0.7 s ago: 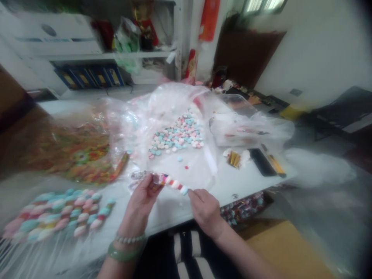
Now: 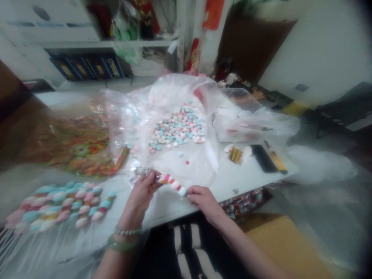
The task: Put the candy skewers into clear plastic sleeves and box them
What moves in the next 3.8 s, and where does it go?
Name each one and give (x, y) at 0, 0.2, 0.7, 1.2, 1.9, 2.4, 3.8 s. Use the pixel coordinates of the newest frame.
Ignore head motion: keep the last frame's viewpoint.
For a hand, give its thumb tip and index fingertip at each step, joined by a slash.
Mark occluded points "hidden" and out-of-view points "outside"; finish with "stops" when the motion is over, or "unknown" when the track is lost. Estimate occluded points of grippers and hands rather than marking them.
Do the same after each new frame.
clear printed plastic sleeve: (145, 174) (145, 176) (147, 171) (155, 168) (153, 172) (158, 173) (156, 175)
left hand: (156, 172)/(156, 173) (155, 171)/(157, 174) (165, 176)/(162, 173) (169, 177)/(170, 182) (165, 175)/(164, 173) (169, 177)/(170, 177) (172, 177)/(171, 179)
right hand: (189, 197)/(188, 200) (189, 195)/(186, 199) (192, 195)/(187, 201) (187, 201)/(186, 201) (184, 199)/(179, 200) (185, 197)/(185, 197) (185, 195)/(182, 198)

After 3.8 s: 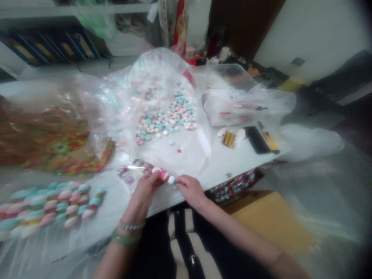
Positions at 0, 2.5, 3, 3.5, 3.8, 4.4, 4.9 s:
pastel candy skewer: (163, 175) hidden hidden hidden (133, 186) (138, 188) (140, 188)
clear printed plastic sleeve: (145, 167) hidden hidden hidden (122, 178) (122, 183) (125, 181)

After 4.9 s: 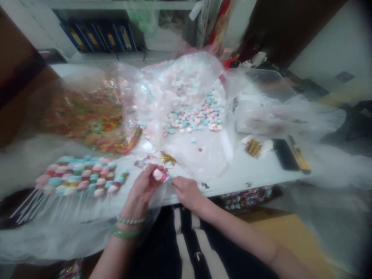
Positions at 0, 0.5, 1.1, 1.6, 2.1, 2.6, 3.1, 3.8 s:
right hand: (174, 185)/(170, 188) (175, 184)/(171, 186) (174, 187)/(173, 190) (173, 185)/(168, 185) (175, 189)/(165, 182) (175, 186)/(164, 178) (176, 179)/(174, 178) (170, 179)/(169, 184)

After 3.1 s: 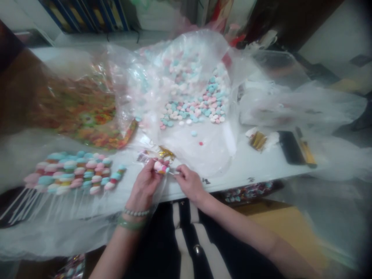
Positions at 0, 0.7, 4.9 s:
pastel candy skewer: (161, 167) (160, 166) (155, 161)
left hand: (155, 159)/(157, 159) (155, 159)/(158, 159) (158, 170)/(156, 178)
right hand: (175, 176)/(173, 174) (169, 176)/(167, 181) (163, 179)/(160, 180)

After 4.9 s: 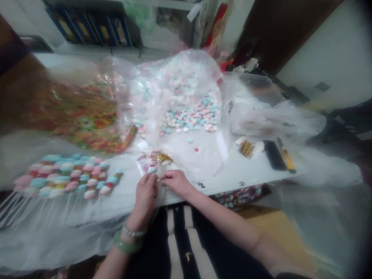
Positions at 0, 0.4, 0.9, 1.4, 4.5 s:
pastel candy skewer: (153, 164) (161, 163) (167, 159) (170, 161) hidden
clear printed plastic sleeve: (153, 160) (160, 159) (167, 156) (170, 159) hidden
left hand: (157, 173)/(154, 181) (162, 175)/(157, 182) (167, 171)/(164, 176) (170, 175)/(167, 179) unknown
right hand: (161, 182)/(158, 183) (163, 178)/(153, 178) (170, 175)/(163, 170) (170, 175)/(162, 175) unknown

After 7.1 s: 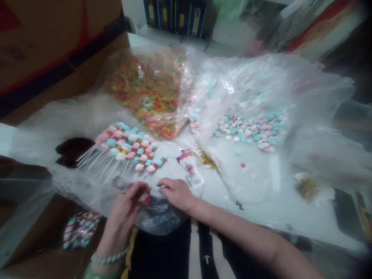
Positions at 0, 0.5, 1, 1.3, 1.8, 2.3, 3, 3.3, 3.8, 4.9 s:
clear printed plastic sleeve: (142, 197) (120, 194) (133, 194) (122, 196) (140, 196) (146, 186) (170, 170) (161, 159) (162, 159) (171, 164)
pastel candy skewer: (146, 157) (146, 157) (147, 157) (156, 160) (161, 160) (158, 163) (179, 154) (197, 166) (193, 173) (190, 177)
pastel candy skewer with teal tip: (156, 164) (161, 166) (167, 163) (167, 163) (167, 163) (167, 163) hidden hidden hidden hidden
left hand: (144, 181)/(143, 184) (127, 183)/(128, 184) (142, 184)/(142, 182) (128, 187)/(131, 185) (146, 188)/(146, 187) (155, 182)/(152, 178) (176, 167)/(174, 170) (158, 158)/(160, 160) (160, 155)/(161, 158) (179, 164)/(177, 165)
right hand: (159, 188)/(156, 189) (154, 190)/(152, 190) (138, 178)/(141, 178) (146, 178)/(149, 177) (149, 176)/(152, 176) (159, 185)/(159, 192) (188, 173)/(186, 178) (211, 182)/(203, 181) (219, 189)/(207, 185) (203, 195)/(197, 192)

